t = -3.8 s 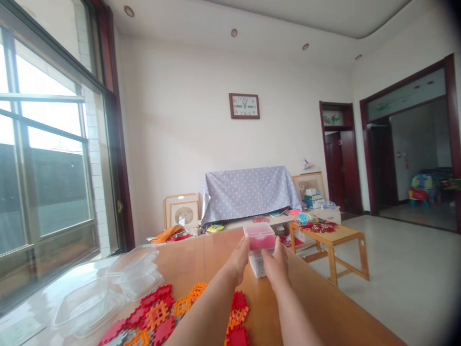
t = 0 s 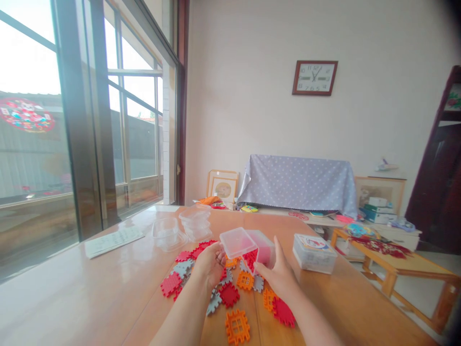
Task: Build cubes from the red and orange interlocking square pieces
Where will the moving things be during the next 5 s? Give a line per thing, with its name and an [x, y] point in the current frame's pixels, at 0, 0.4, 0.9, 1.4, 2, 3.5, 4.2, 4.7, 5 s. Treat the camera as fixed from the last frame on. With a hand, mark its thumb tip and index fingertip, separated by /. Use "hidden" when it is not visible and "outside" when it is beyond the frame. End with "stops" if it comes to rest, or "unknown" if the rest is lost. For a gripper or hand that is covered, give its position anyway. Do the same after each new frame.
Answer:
clear plastic box with plain lid: [251, 246] [247, 246] [236, 244] [252, 235] [259, 236] [276, 236] stops
left hand: [224, 247]/[221, 245] [219, 245]/[216, 246] [203, 240]/[203, 238] [217, 236]/[216, 233] [239, 249]/[238, 244] [249, 286]/[240, 254] [202, 257]/[206, 253] [215, 251]/[217, 247] [225, 256]/[224, 257]
right hand: [260, 263]/[277, 238] [257, 262]/[274, 239] [251, 263]/[260, 236] [261, 256]/[282, 232] [272, 249]/[285, 241] [276, 241]/[278, 243] [230, 274]/[235, 251] [245, 256]/[248, 246] [253, 253]/[259, 243]

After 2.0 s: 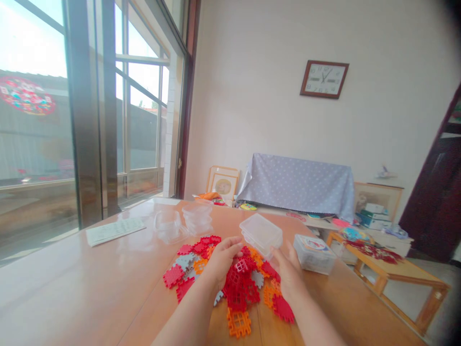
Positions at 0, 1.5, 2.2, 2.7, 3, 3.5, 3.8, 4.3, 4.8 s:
clear plastic box with plain lid: [262, 235] [278, 235] stops
pile of red, orange and gray interlocking pieces: [232, 282] [229, 278] [227, 277] [229, 277] [230, 278] [233, 281] [230, 275] [231, 270] [231, 275]
left hand: [244, 246]/[242, 241] [251, 282]/[243, 250] [206, 252]/[209, 248] [218, 247]/[220, 242] [228, 251]/[227, 253] [238, 255]/[234, 262] [243, 260]/[243, 255] [245, 275]/[248, 264] [247, 274]/[248, 261]
right hand: [275, 248]/[288, 241] [277, 240]/[279, 242] [232, 269]/[237, 248] [247, 253]/[250, 244] [256, 251]/[261, 241] [297, 253]/[303, 247] [302, 249]/[332, 243] [301, 247]/[328, 242] [311, 250]/[342, 245]

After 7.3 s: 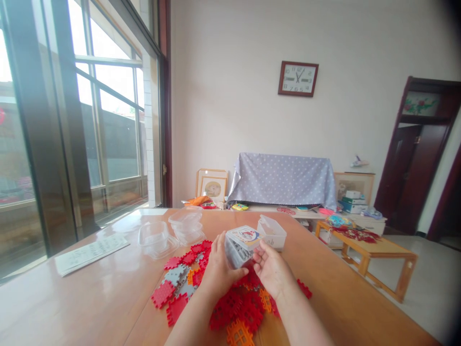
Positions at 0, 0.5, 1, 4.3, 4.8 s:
clear plastic box with picture label: [243, 245] [238, 241] [223, 239] [235, 247] [243, 251]
left hand: [243, 269]/[225, 234] [234, 248]/[230, 238] [218, 254]/[205, 228] [221, 239]/[220, 237] unknown

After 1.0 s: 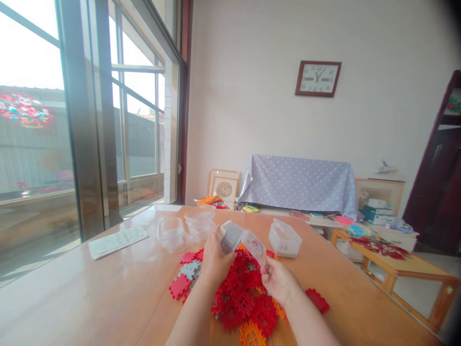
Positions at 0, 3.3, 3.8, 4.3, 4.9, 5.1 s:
clear plastic box with picture label: [238, 239] [249, 248] [257, 253] [253, 249] [319, 237] [332, 250]
left hand: [232, 253]/[220, 227] [237, 239]/[235, 237] unknown

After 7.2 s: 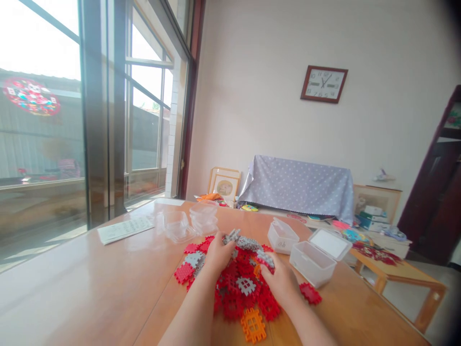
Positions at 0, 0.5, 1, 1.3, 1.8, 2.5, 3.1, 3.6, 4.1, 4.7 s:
pile of red, orange and gray interlocking pieces: [241, 279] [223, 299] [208, 282] [209, 273] [211, 267] [199, 266] [203, 269] [202, 266] [204, 263] [220, 267]
left hand: [232, 244]/[229, 237] [231, 235]/[228, 238] [209, 245]/[205, 238] [220, 248]/[209, 232] [235, 269]/[227, 250] [211, 254]/[212, 239] [228, 286]/[224, 250] [208, 254]/[212, 249] [208, 239]/[209, 237] [258, 343]/[263, 289]
right hand: [266, 266]/[264, 255] [252, 258]/[254, 250] [249, 247]/[252, 241] [257, 242]/[260, 241] [241, 239]/[246, 243] [230, 229]/[230, 233] unknown

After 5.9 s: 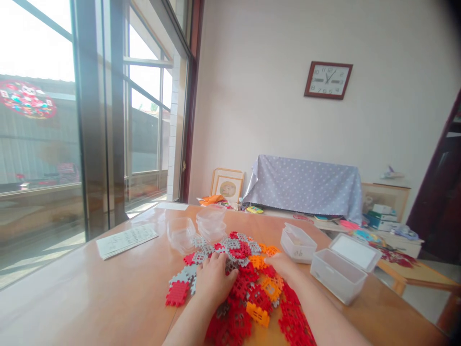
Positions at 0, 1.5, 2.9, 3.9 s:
pile of red, orange and gray interlocking pieces: [240, 286] [230, 284] [240, 294] [239, 297]
left hand: [235, 272]/[228, 262] [248, 286]/[230, 259] [240, 278]/[231, 263] [241, 274]/[231, 261]

